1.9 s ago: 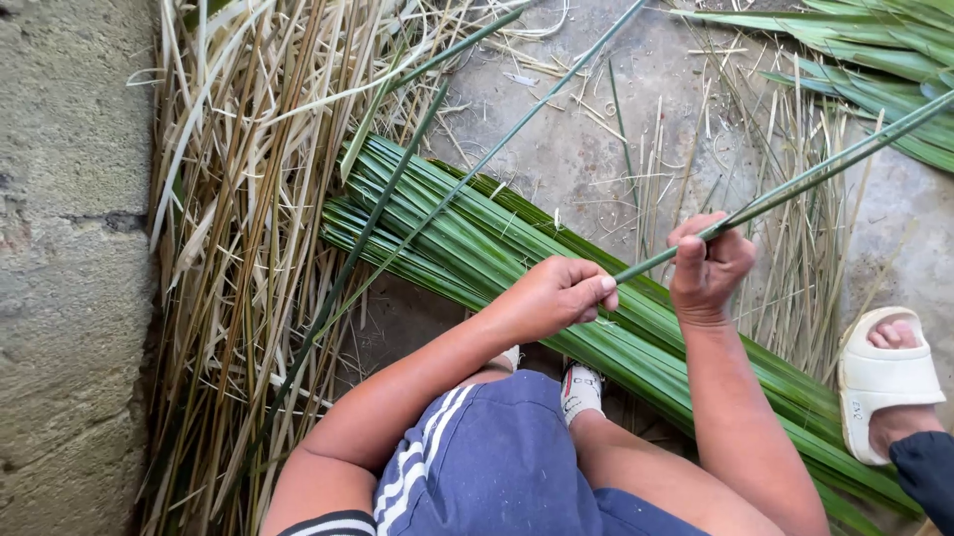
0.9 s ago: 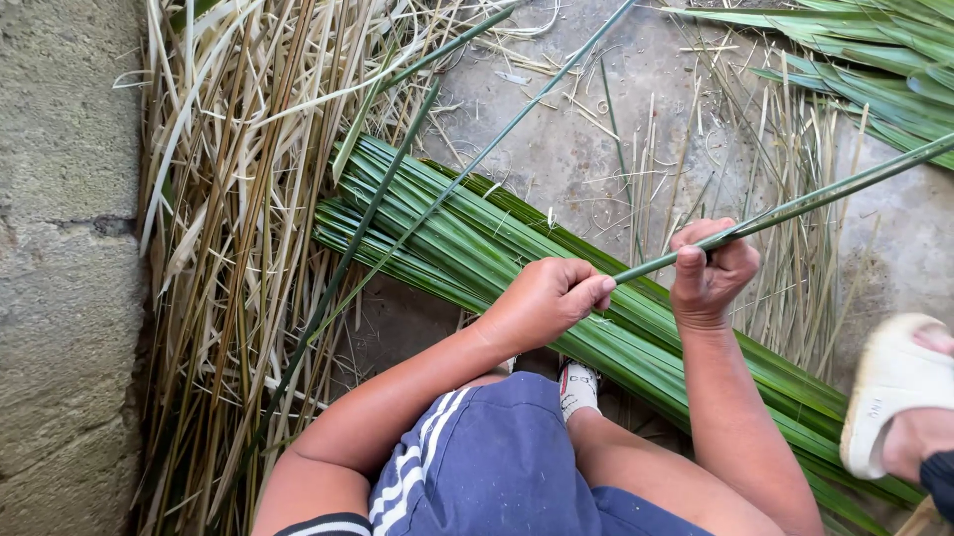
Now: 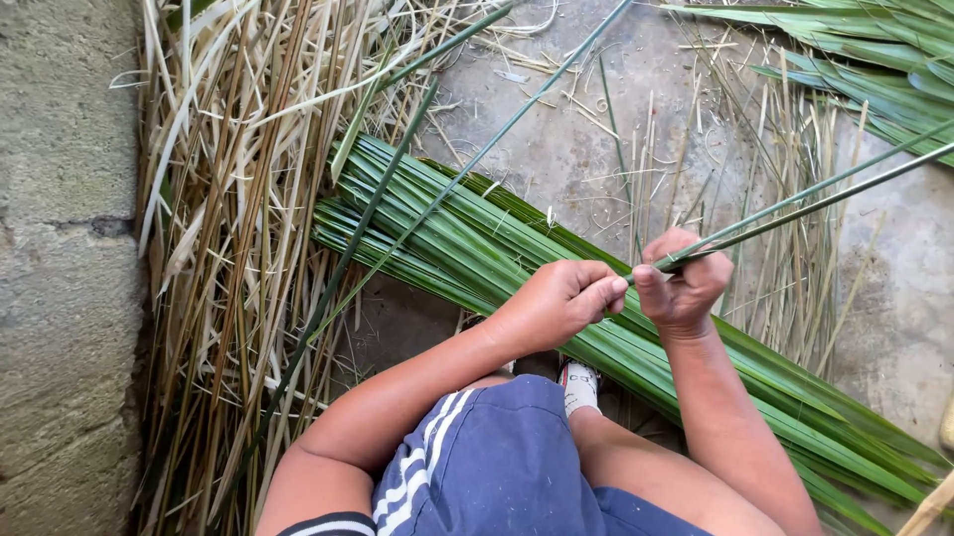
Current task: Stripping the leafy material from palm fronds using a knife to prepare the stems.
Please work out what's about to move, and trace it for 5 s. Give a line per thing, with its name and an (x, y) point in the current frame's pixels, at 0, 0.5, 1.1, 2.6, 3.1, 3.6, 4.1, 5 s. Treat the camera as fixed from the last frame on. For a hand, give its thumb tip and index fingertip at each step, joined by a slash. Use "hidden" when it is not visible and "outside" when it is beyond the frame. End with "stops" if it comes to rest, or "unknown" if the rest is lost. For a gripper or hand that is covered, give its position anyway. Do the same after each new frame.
wooden-handled knife: (671, 265) (753, 261) (744, 262) (776, 255) (742, 267) (710, 279) (735, 266) (639, 294)
split green palm stem: (768, 223) (730, 255) (756, 251) (774, 245) (783, 242) (797, 238) (803, 236) (772, 177)
left hand: (616, 287)/(614, 314) (610, 293)/(612, 310) (604, 303)/(602, 325) (608, 295)/(613, 315) (598, 295)/(595, 321) (641, 295)/(636, 317) (612, 288)/(609, 323) (690, 236)/(697, 251)
right hand: (638, 263)/(655, 269) (730, 236)/(722, 256) (719, 242)/(718, 255) (760, 227)/(739, 244) (782, 224)/(772, 239) (686, 248)/(688, 273) (721, 230)/(710, 253) (603, 301)/(616, 304)

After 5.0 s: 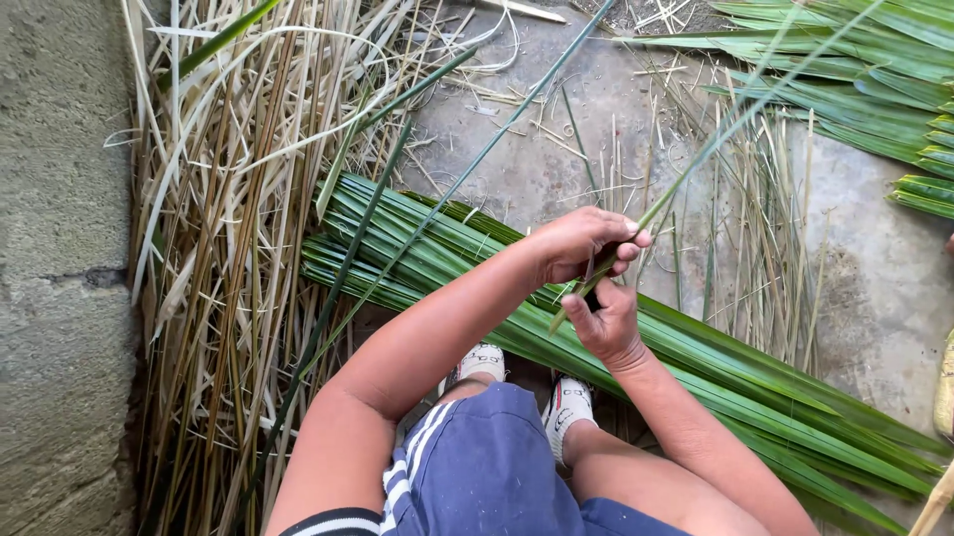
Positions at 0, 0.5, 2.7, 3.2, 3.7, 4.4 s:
wooden-handled knife: (595, 286) (627, 311) hidden (724, 372) (695, 331) (664, 379)
split green palm stem: (693, 167) (622, 88) hidden hidden hidden hidden
pale palm stem: hidden hidden (496, 156) (569, 182) (675, 228) (707, 206)
left hand: (633, 228)/(641, 241) (553, 166)/(560, 185) (388, 307)/(394, 302) (474, 293)/(490, 268) (579, 307)/(600, 285) (608, 256)/(620, 264)
right hand: (561, 296)/(577, 298) (592, 318)/(604, 323) unknown

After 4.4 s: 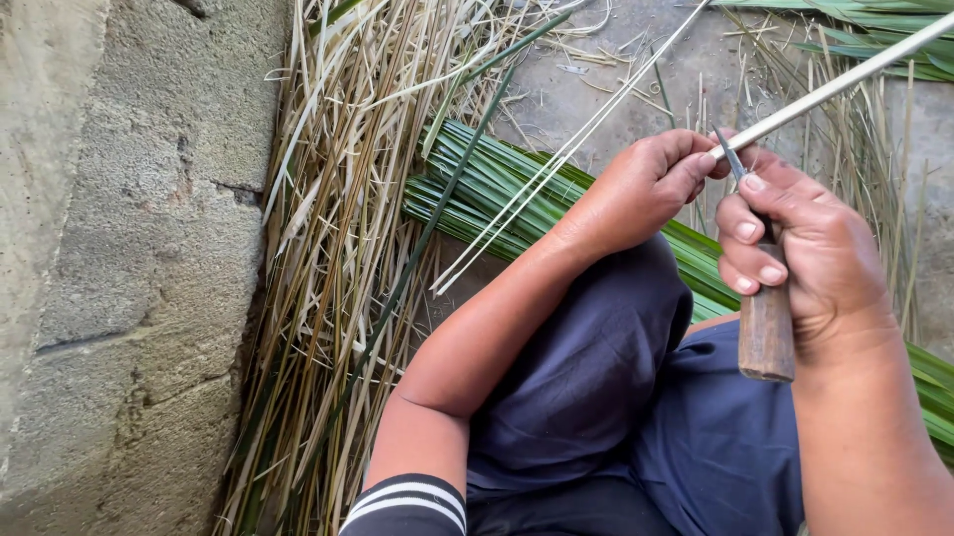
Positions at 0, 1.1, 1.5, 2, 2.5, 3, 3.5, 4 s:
wooden-handled knife: (762, 268) (761, 211) (775, 185) (735, 205) (802, 151) (775, 123) (808, 94) (658, 139)
pale palm stem: (823, 94) (739, 88) (710, 103) (695, 97) (680, 129) (617, 143) (578, 171) (557, 134)
left hand: (707, 160)/(717, 173) (617, 175)/(632, 194) (577, 200)/(590, 220) (575, 196)/(589, 213) (500, 252)/(518, 269) (434, 296)/(446, 308) (350, 364)/(364, 377) (458, 287)/(479, 276)
right hand: (753, 180)/(719, 148) (739, 132)/(723, 120) (758, 100)/(739, 81) (712, 119)/(682, 101) (792, 68)/(758, 51) (766, 31)/(733, 18) (807, 7)/outside (637, 56)/(617, 44)

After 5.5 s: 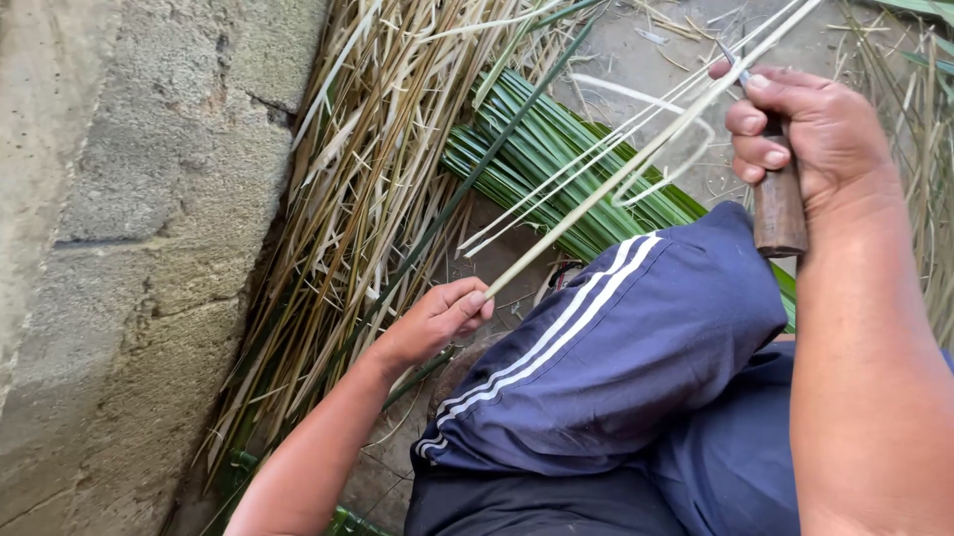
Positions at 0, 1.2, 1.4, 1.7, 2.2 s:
wooden-handled knife: (772, 164) (897, 124) (869, 121) (842, 119) (748, 141)
pale palm stem: (644, 155) (645, 199) (648, 210) (617, 199) (622, 164)
left hand: (483, 300)/(487, 321) (402, 396)/(404, 415) (380, 417)/(386, 432) (394, 417)/(403, 427) (599, 150)/(615, 131)
right hand: (759, 81)/(740, 74) (914, 11)/outside unknown

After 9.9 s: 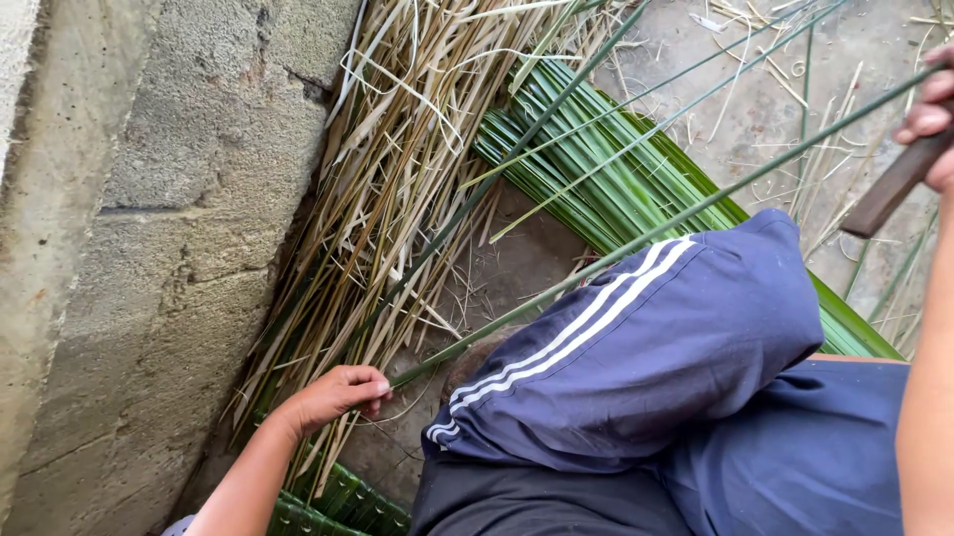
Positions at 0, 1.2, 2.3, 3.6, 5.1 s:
wooden-handled knife: hidden (756, 205) (839, 243) (950, 375) (945, 347)
green palm stem: (663, 228) (861, 1) (791, 115) hidden hidden
green palm stem: hidden hidden hidden (697, 111) (788, 90)
left hand: (383, 391)/(387, 402) (817, 41)/(825, 19) (767, 124)/(797, 108) (567, 202)/(577, 184) (699, 154)/(697, 128)

